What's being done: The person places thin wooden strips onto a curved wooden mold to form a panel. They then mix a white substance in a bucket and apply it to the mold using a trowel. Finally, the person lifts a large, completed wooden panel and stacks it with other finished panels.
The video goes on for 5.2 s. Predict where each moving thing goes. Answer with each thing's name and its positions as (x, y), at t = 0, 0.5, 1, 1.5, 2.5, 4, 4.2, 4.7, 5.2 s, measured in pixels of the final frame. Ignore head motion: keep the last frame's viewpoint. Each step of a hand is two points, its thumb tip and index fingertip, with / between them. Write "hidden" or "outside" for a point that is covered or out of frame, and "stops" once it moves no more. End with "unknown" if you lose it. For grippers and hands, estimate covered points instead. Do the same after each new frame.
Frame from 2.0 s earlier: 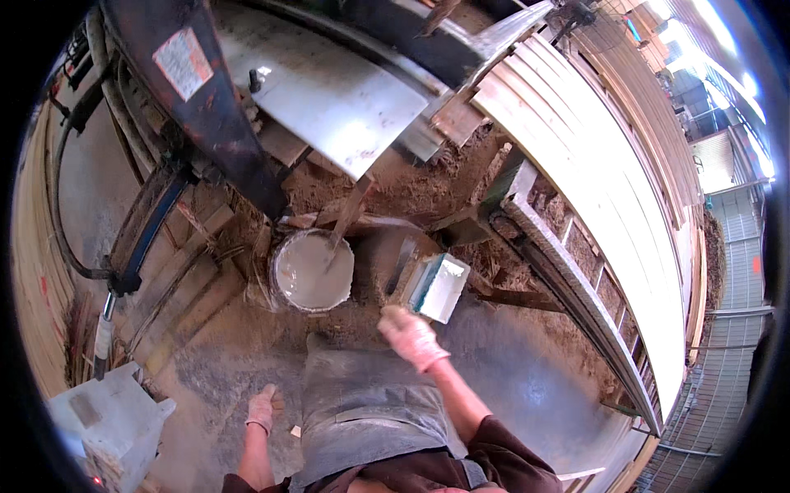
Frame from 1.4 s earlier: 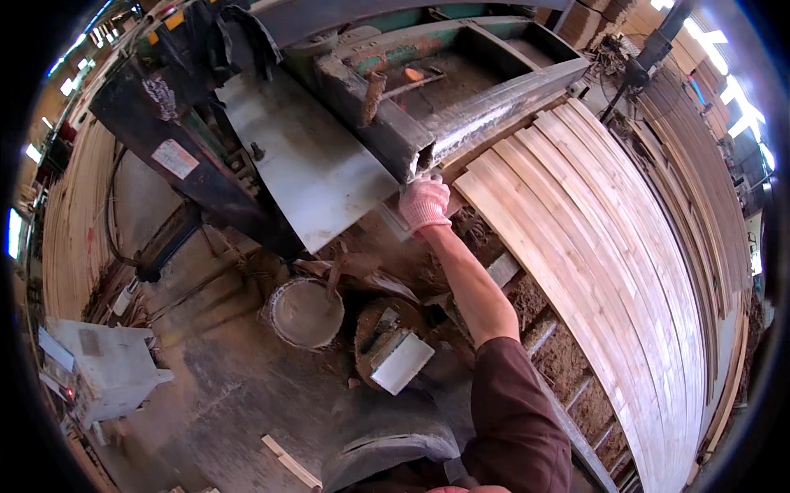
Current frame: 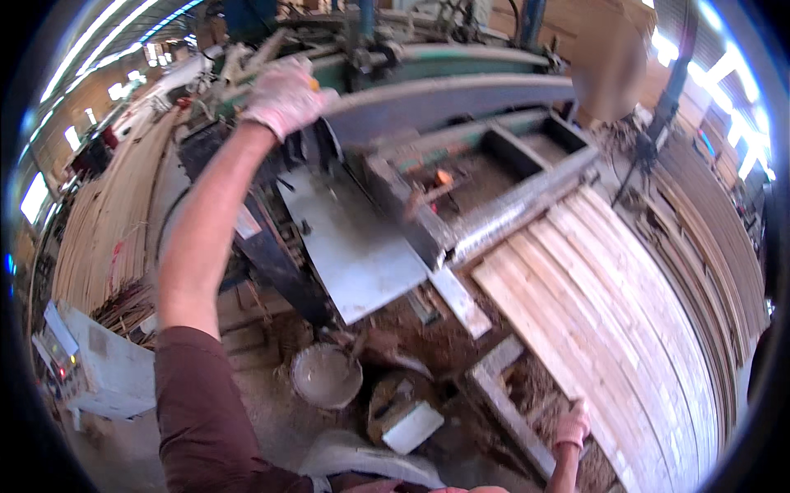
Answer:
left hand: (330, 93)/(303, 80) (329, 330)/(325, 291) outside (188, 458)/(198, 463) (114, 331)/(117, 335) (139, 170)/(139, 172) (148, 141)/(148, 143) (155, 131)/(154, 132) (170, 107)/(169, 108)
right hand: (563, 401)/(572, 402) (551, 357)/(556, 357) (411, 383)/(413, 372) (185, 412)/(187, 407) (189, 313)/(191, 314) (167, 134)/(169, 137) (173, 131)/(175, 134) (174, 95)/(175, 96) (186, 77)/(188, 77)

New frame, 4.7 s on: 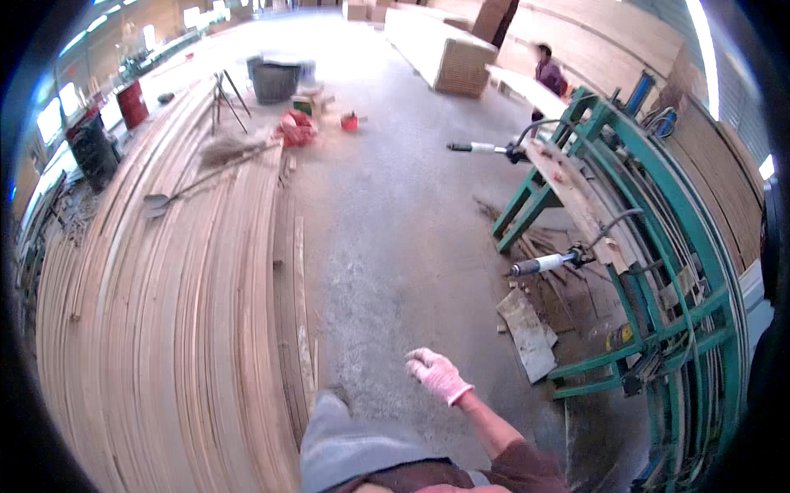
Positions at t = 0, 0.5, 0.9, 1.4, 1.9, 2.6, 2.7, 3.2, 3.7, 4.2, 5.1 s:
large glued wooden panel: (528, 91) (528, 91) (528, 91) (528, 91) (518, 75) (506, 59) (507, 62) (503, 61) (496, 55) (483, 47) (488, 49)
left hand: (306, 488)/(302, 490) (297, 238)/(292, 240) (350, 145)/(347, 144) (407, 114)/(404, 117) (491, 80)/(491, 86) (497, 68)/(498, 72) (493, 69)/(493, 72) (490, 69)/(491, 74) (493, 66)/(494, 70) (477, 52)/(478, 56) (489, 61)/(491, 65)
right hand: (414, 363)/(414, 356) (417, 137)/(417, 140) (453, 134)/(454, 141) (522, 111)/(516, 114) (541, 114)/(543, 119) (517, 89)/(517, 92) (512, 85)/(513, 88) (520, 91)/(520, 94) (522, 90)/(521, 93) (509, 75)/(509, 79) (524, 92)/(527, 98)

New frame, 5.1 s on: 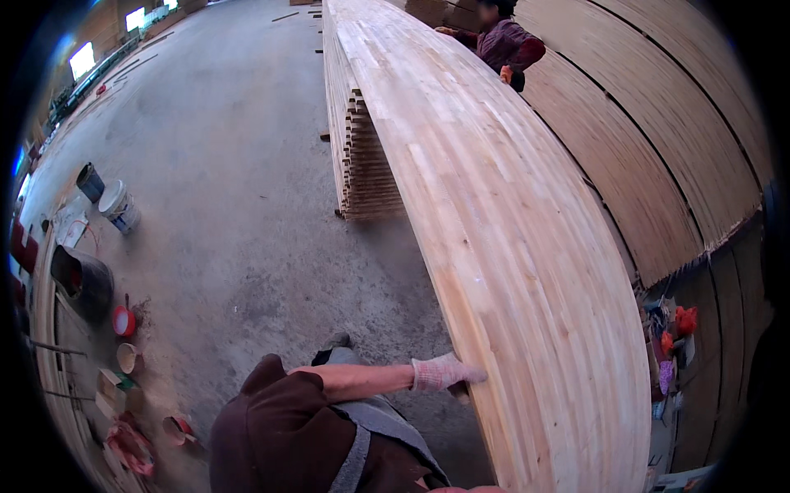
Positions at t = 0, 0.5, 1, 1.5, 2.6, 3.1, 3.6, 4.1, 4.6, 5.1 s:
large glued wooden panel: (500, 216) (486, 184) (463, 130) (548, 318) (589, 391) (567, 420) (576, 491) outside (554, 468) (535, 455)
left hand: (485, 377)/(486, 374) (482, 377)/(485, 375) (450, 273)/(456, 275) (420, 255)/(427, 266) (463, 369)/(459, 378) (449, 337)/(448, 343) outside outside (462, 441)/(462, 435) (432, 427)/(439, 426)
right hand: outside outside outside/(507, 492) (485, 454)/(481, 438) outside outside outside outside outside outside

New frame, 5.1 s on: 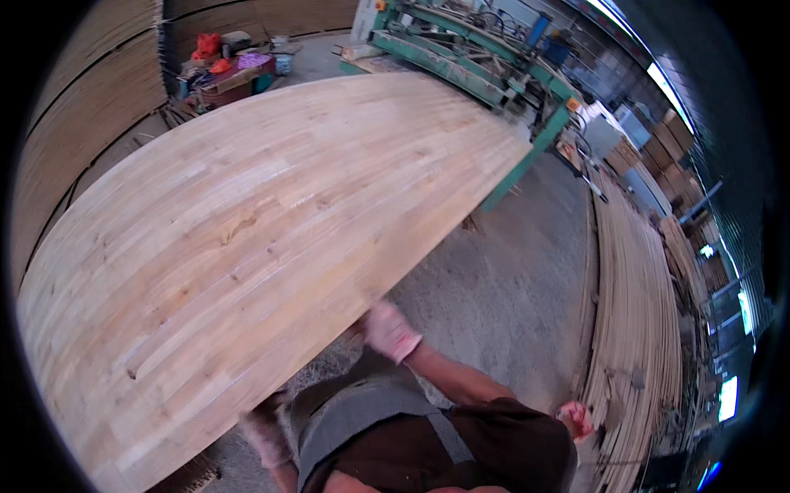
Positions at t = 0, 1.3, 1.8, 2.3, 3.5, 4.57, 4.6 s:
large glued wooden panel: (210, 253) (141, 315) (208, 216) (158, 295) (144, 287) (270, 158) (270, 158)
left hand: (227, 415)/(234, 390) (186, 471)/(191, 437) (221, 366)/(232, 349) (217, 421)/(225, 407) (344, 221)/(303, 230) (356, 196)/(340, 185) (356, 199)/(339, 189)
right hand: (370, 302)/(359, 294) (238, 452)/(242, 453) (463, 160)/(455, 174) (400, 168)/(392, 167) (427, 168)/(423, 167) (379, 156)/(378, 166) (376, 157)/(375, 166)

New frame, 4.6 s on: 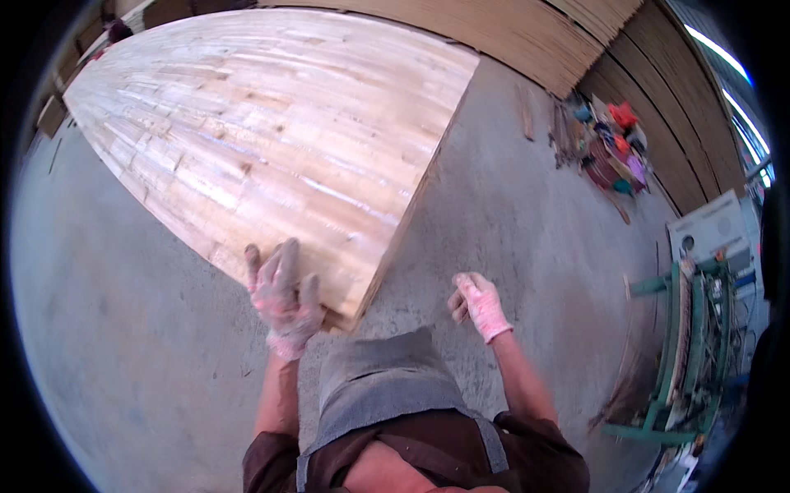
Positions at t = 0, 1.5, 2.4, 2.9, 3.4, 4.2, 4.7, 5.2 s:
large glued wooden panel: (265, 123) (246, 72) (225, 108) (240, 103) (245, 105) (237, 113) (243, 102) (253, 132)
left hand: (314, 272)/(299, 238) (316, 288)/(268, 290) (228, 283)/(203, 294) (252, 289)/(241, 301) (253, 287)/(246, 292) (253, 296)/(248, 298) (254, 290)/(251, 291) (254, 287)/(257, 287)
right hand: (459, 276)/(453, 283) (459, 60)/(467, 63) (453, 60)/(459, 63) (454, 58)/(460, 60) (455, 58)/(461, 60) (450, 61)/(457, 64) (453, 56)/(460, 60) (455, 56)/(464, 58)

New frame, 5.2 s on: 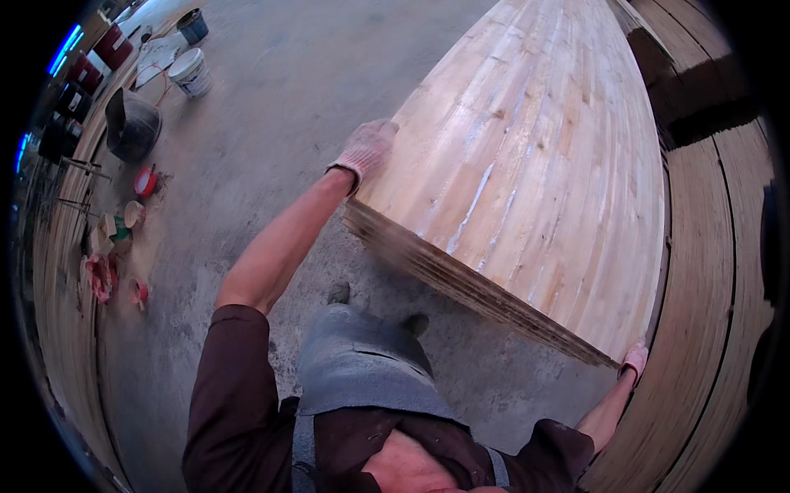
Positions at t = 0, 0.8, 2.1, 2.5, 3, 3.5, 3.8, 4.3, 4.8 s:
large glued wooden panel: (537, 123) (555, 130) (602, 174) (597, 148) (565, 138) (565, 120) (542, 111) (553, 112) (553, 112)
left hand: (392, 126)/(393, 134) (385, 126)/(383, 136) (331, 125)/(332, 114) (369, 152)/(354, 148) (386, 161)/(376, 159) (390, 160)/(377, 165) (357, 166)/(347, 173) (313, 320)/(321, 326) (317, 226)/(328, 230)
right hand: (642, 339)/(641, 350) (638, 338)/(633, 346) (642, 325)/(634, 332) (635, 336)/(634, 334) (642, 331)/(630, 334) (644, 329)/(635, 333) (637, 343)/(627, 353) (488, 385)/(490, 385) (614, 385)/(603, 386)

